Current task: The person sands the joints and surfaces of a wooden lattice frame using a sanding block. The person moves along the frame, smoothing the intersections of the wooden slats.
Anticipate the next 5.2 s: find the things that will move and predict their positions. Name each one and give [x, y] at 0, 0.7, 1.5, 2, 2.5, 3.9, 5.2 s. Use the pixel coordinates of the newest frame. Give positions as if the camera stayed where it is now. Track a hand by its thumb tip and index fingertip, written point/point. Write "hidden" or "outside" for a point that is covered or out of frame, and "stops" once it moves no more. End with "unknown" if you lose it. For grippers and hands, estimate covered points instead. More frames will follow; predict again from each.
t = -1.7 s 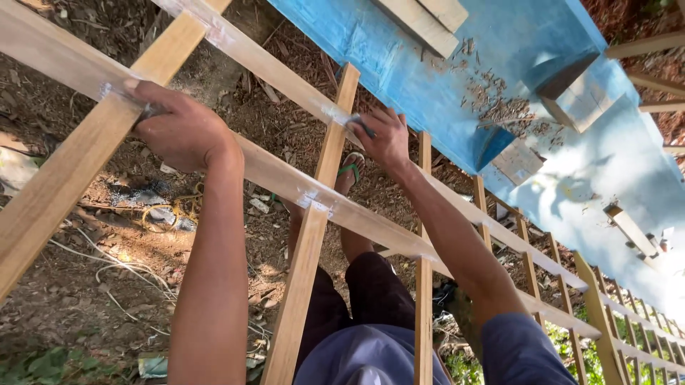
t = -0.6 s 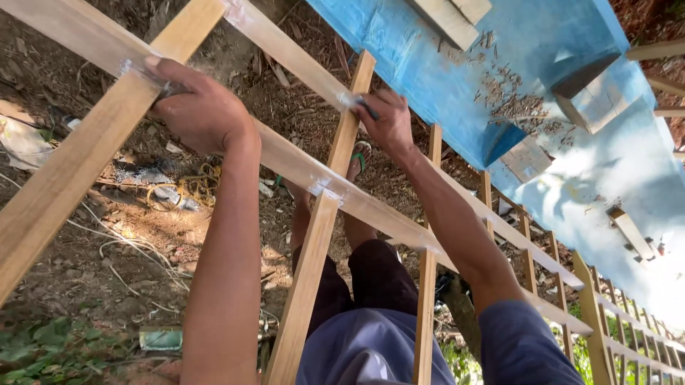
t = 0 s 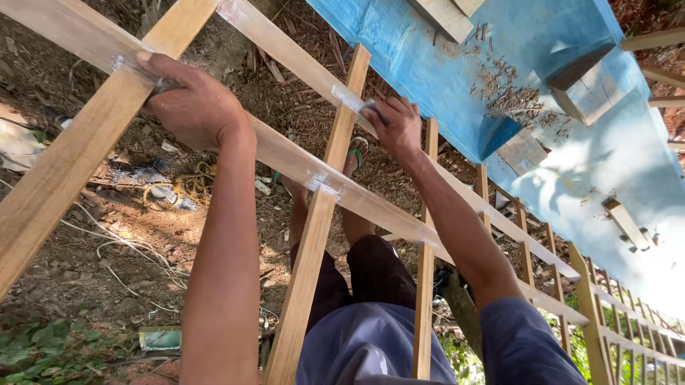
small gray sanding block: [374, 111] [371, 116] [359, 111] [364, 121] [355, 108] [408, 126] [354, 130]
left hand: [147, 63]/[197, 84] [147, 65]/[181, 80] [147, 64]/[181, 80] [146, 66]/[182, 82] [148, 66]/[191, 88] [153, 51]/[178, 82] [175, 52]/[188, 82]
right hand: [361, 110]/[367, 107] [365, 112]/[368, 109] [359, 103]/[362, 98] [362, 115]/[366, 105] [354, 106]/[358, 99] [429, 109]/[420, 114] [350, 123]/[370, 121]

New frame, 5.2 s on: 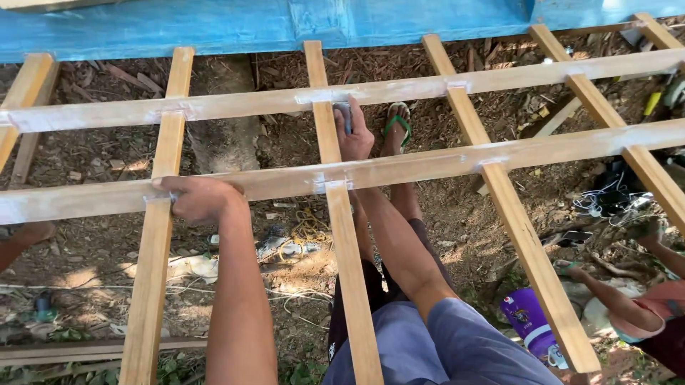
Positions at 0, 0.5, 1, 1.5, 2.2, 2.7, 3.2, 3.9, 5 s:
small gray sanding block: [344, 115] [343, 99] [346, 106] [348, 109] [345, 102] [346, 108] [342, 101] [344, 97] [398, 236]
right hand: [336, 113]/[350, 97] [337, 98]/[346, 81] [337, 102]/[343, 88] [336, 103]/[342, 89] [335, 93]/[340, 76] [339, 98]/[347, 79] [336, 95]/[341, 78] [349, 94]/[354, 80] [399, 226]/[396, 219]

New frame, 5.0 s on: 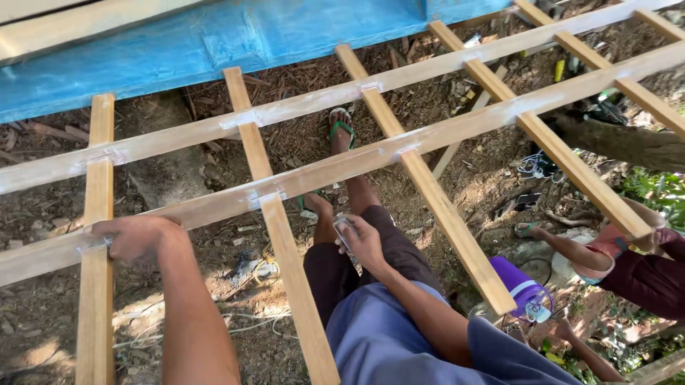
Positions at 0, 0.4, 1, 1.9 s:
small gray sanding block: [342, 232] [476, 240] outside [390, 78]
left hand: [88, 233]/[123, 227] [92, 234]/[118, 225] [168, 193]/[157, 217] [175, 208]/[170, 234]
right hand: [341, 222]/[338, 217] [474, 235]/[471, 230] [673, 106]/[683, 103] [385, 79]/[377, 70]

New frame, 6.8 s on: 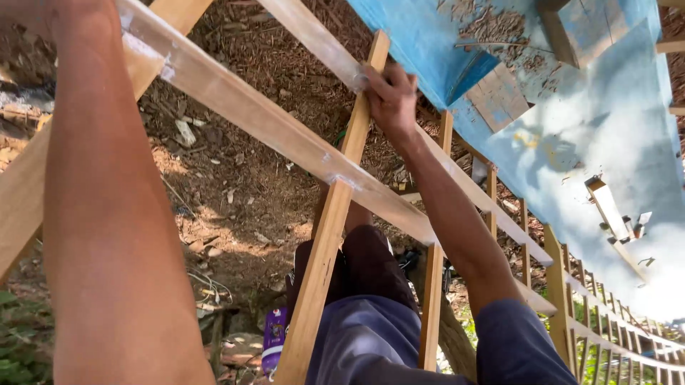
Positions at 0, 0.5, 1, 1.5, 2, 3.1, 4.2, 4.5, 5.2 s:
small gray sanding block: [367, 81] [417, 130] [385, 122] [373, 87] [373, 110] [324, 121] [284, 110] [276, 106] [289, 132]
right hand: [368, 81]/[365, 63] [413, 122]/[414, 121] [378, 110]/[388, 106] [366, 81]/[369, 80] [369, 102]/[368, 104] [327, 103]/[323, 106] [266, 99]/[279, 100] [258, 92]/[275, 97] [275, 115]/[290, 124]

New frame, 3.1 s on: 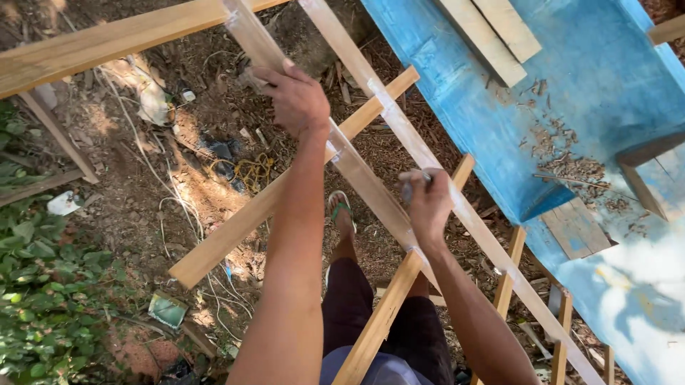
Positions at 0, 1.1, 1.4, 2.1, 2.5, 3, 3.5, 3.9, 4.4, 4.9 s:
small gray sanding block: [413, 185] [388, 172] [384, 168] [387, 186] [388, 191] [337, 44] [260, 32] [230, 62] [234, 45] [231, 53]
left hand: [289, 65]/[252, 71] [240, 67]/[213, 26] [238, 67]/[217, 21] [223, 121]/[225, 108] [138, 86]/[144, 79] outside outside outside outside outside
right hand: [418, 174]/[415, 175] [379, 163]/[387, 165] [376, 158]/[385, 163] [382, 173]/[389, 181] [387, 179]/[396, 184] [339, 26]/[342, 19] [268, 24]/[274, 23] [234, 56]/[250, 55] [231, 35]/[255, 38] [229, 42]/[248, 45]

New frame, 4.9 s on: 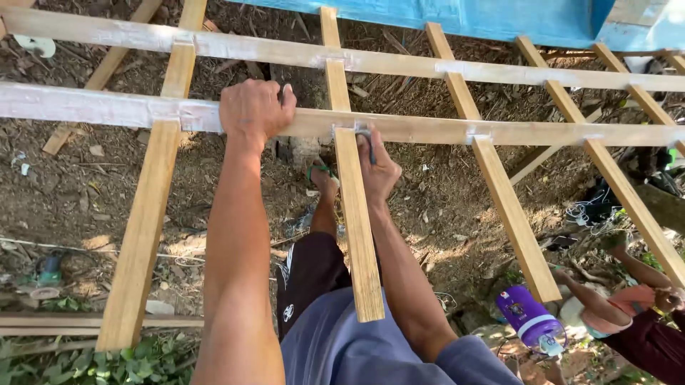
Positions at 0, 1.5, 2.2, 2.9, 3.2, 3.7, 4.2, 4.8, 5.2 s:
small gray sanding block: [366, 144] [366, 132] [365, 144] [365, 132] [365, 131] [364, 137] [365, 142] [366, 141] [364, 129]
right hand: [359, 139]/[371, 127] [361, 128]/[373, 111] [362, 141]/[370, 124] [358, 130]/[372, 112] [360, 129]/[372, 112] [362, 135]/[372, 118] [361, 143]/[375, 123] [360, 141]/[376, 121] [361, 125]/[372, 105]

